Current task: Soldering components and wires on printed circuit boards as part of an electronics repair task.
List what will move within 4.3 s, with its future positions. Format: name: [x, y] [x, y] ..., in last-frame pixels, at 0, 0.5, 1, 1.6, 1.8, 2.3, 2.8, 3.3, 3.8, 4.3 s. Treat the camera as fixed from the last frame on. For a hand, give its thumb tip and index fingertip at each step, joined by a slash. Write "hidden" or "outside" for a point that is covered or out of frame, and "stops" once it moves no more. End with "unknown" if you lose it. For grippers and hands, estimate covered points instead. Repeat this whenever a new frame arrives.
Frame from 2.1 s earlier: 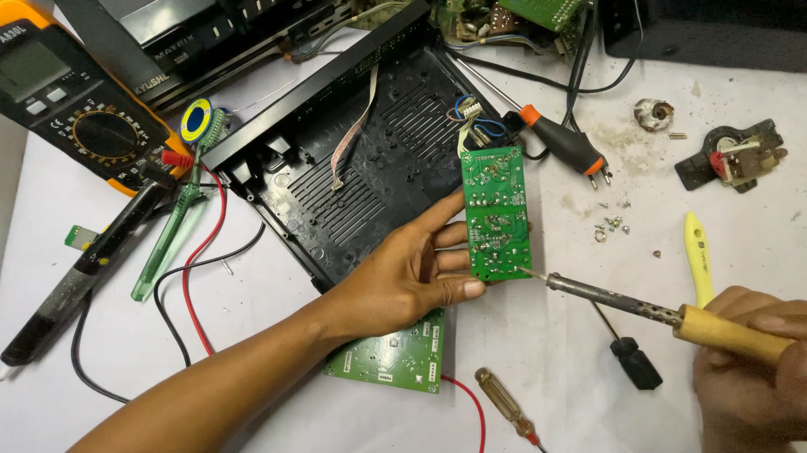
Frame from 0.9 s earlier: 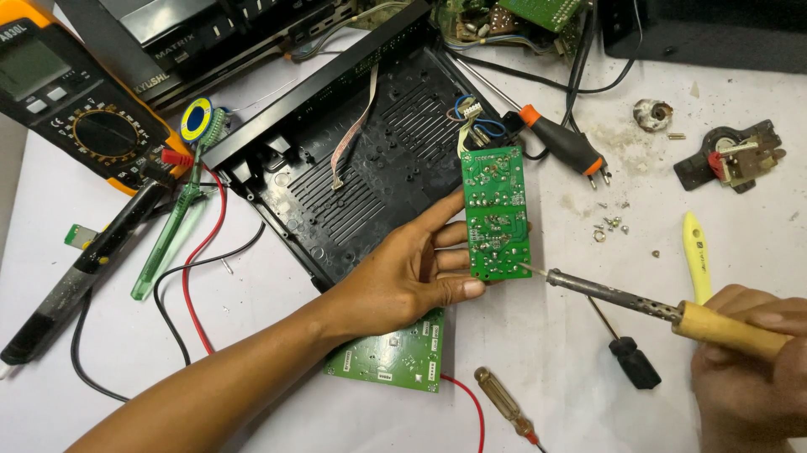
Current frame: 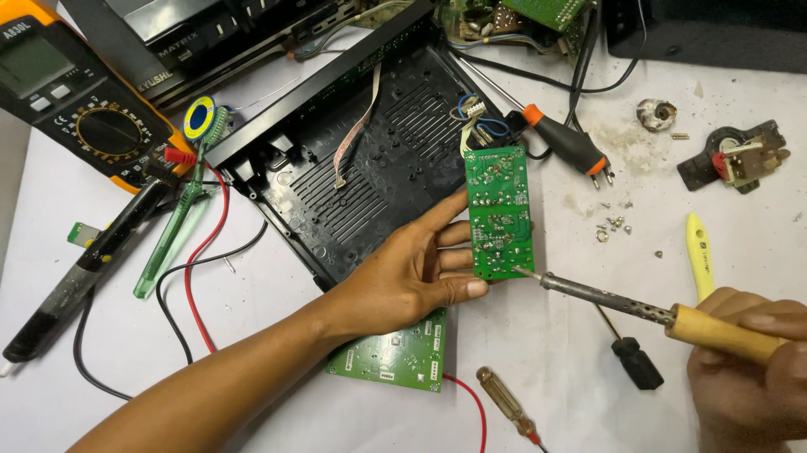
wooden-handled soldering iron: [662, 316] [664, 314] [665, 311] [689, 290] [688, 284] [676, 309] [669, 313] [661, 312] stops
right hand: [775, 342]/[752, 326] [779, 340]/[751, 323] [786, 334]/[758, 322] [804, 309]/[777, 304] [800, 302]/[773, 297] outside/[763, 315] [738, 321]/[763, 322] [744, 323]/[751, 323] [725, 327]/[753, 322] [728, 319]/[751, 321]

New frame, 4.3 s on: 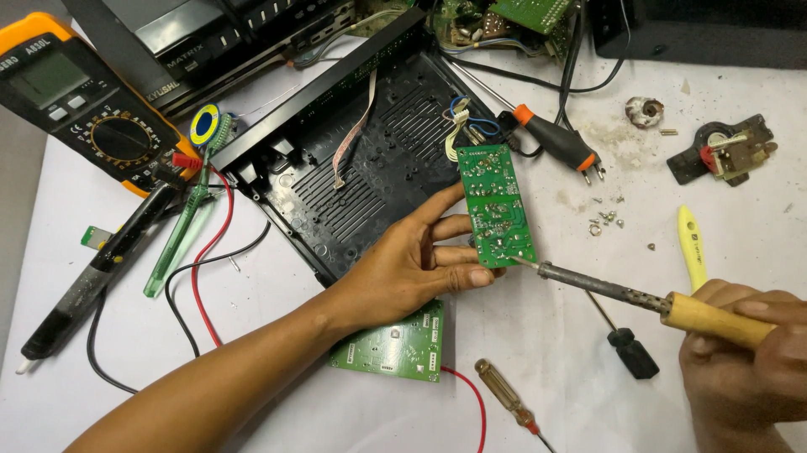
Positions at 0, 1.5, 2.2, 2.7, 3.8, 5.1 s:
wooden-handled soldering iron: [656, 305] [663, 305] [672, 302] [684, 292] [756, 207] [709, 205]
narrow green circuit board with solder joints: [497, 206] [497, 207] [495, 207] [493, 209] [534, 220] [522, 194]
wide green circuit board with metal jacks: [390, 342] [390, 342] [390, 342] [390, 342] [390, 342] [412, 341]
left hand: [487, 276]/[490, 180] [486, 278]/[489, 182] [481, 282]/[488, 181] [482, 281]/[490, 183] [470, 264]/[534, 196] [375, 359]/[416, 300]
right hand: [720, 308]/[742, 309] [783, 319]/[753, 310] [791, 323]/[763, 309] [789, 316]/[773, 301] outside outside/[798, 221]

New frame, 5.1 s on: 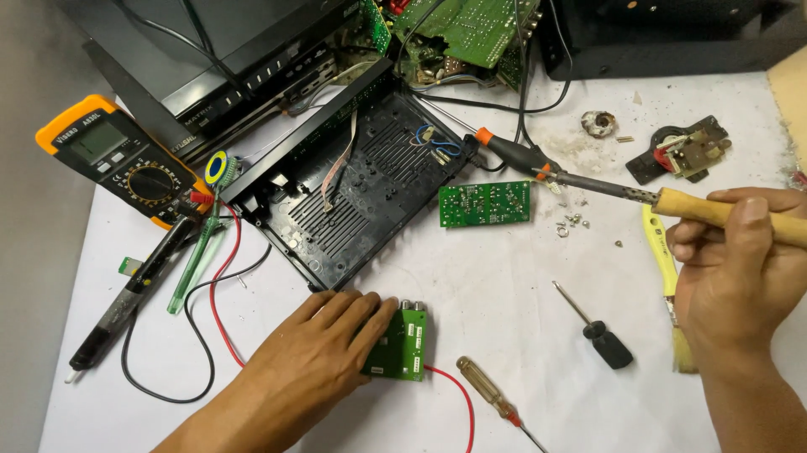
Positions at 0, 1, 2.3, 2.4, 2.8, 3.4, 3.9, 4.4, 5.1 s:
wooden-handled soldering iron: [648, 198] [642, 208] [606, 279] [608, 285] [602, 289] [606, 286] [604, 283] stops
wide green circuit board with metal jacks: [397, 342] [476, 253] [468, 271] stops
left hand: [363, 359]/[395, 303] [466, 289]/[456, 235] [455, 295]/[427, 231] [456, 294]/[429, 229] [457, 294]/[433, 231] [466, 294]/[436, 235] stops
right hand: [754, 196]/[728, 205] [736, 210]/[707, 213] [678, 287]/[671, 286] [677, 295]/[674, 296] [674, 295]/[668, 303] [681, 291]/[671, 290] [672, 289]/[667, 293] [669, 291]/[668, 299] [663, 286]/[661, 296]

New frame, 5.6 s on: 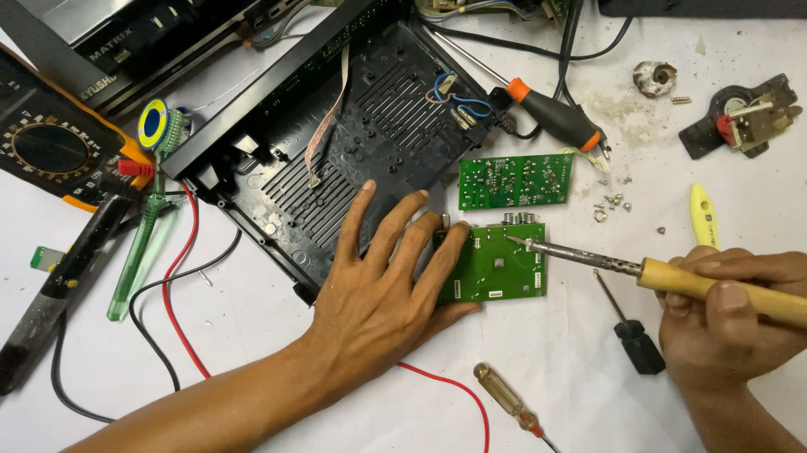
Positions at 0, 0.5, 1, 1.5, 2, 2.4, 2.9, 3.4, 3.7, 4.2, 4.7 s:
right hand: [715, 284]/[708, 296] [718, 283]/[712, 290] [720, 282]/[709, 289] [719, 283]/[714, 290] [716, 286]/[708, 291] [715, 284]/[704, 289] [723, 287]/[720, 289] [722, 277]/[715, 279] [720, 275]/[712, 277] [717, 278]/[705, 281] [724, 275]/[713, 275]

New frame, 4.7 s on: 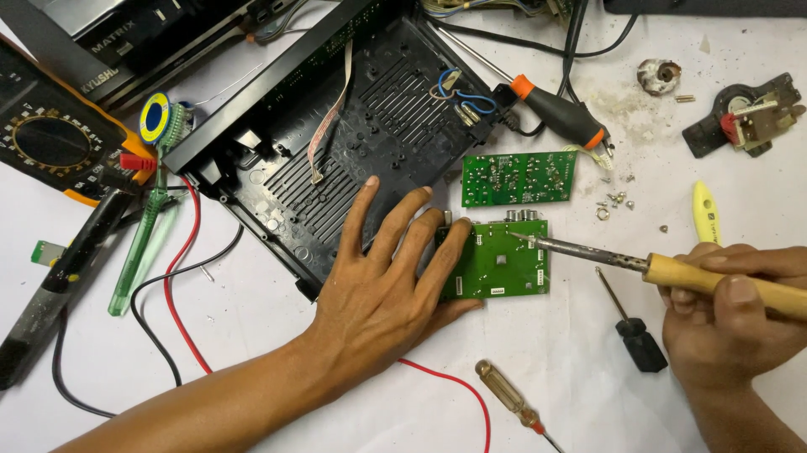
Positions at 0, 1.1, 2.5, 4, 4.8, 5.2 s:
wooden-handled soldering iron: [642, 264] [641, 260] [643, 260] [623, 261] stops
right hand: [727, 274]/[716, 273] [723, 274]/[712, 279] [724, 276]/[718, 276] [704, 272]/[704, 268] stops

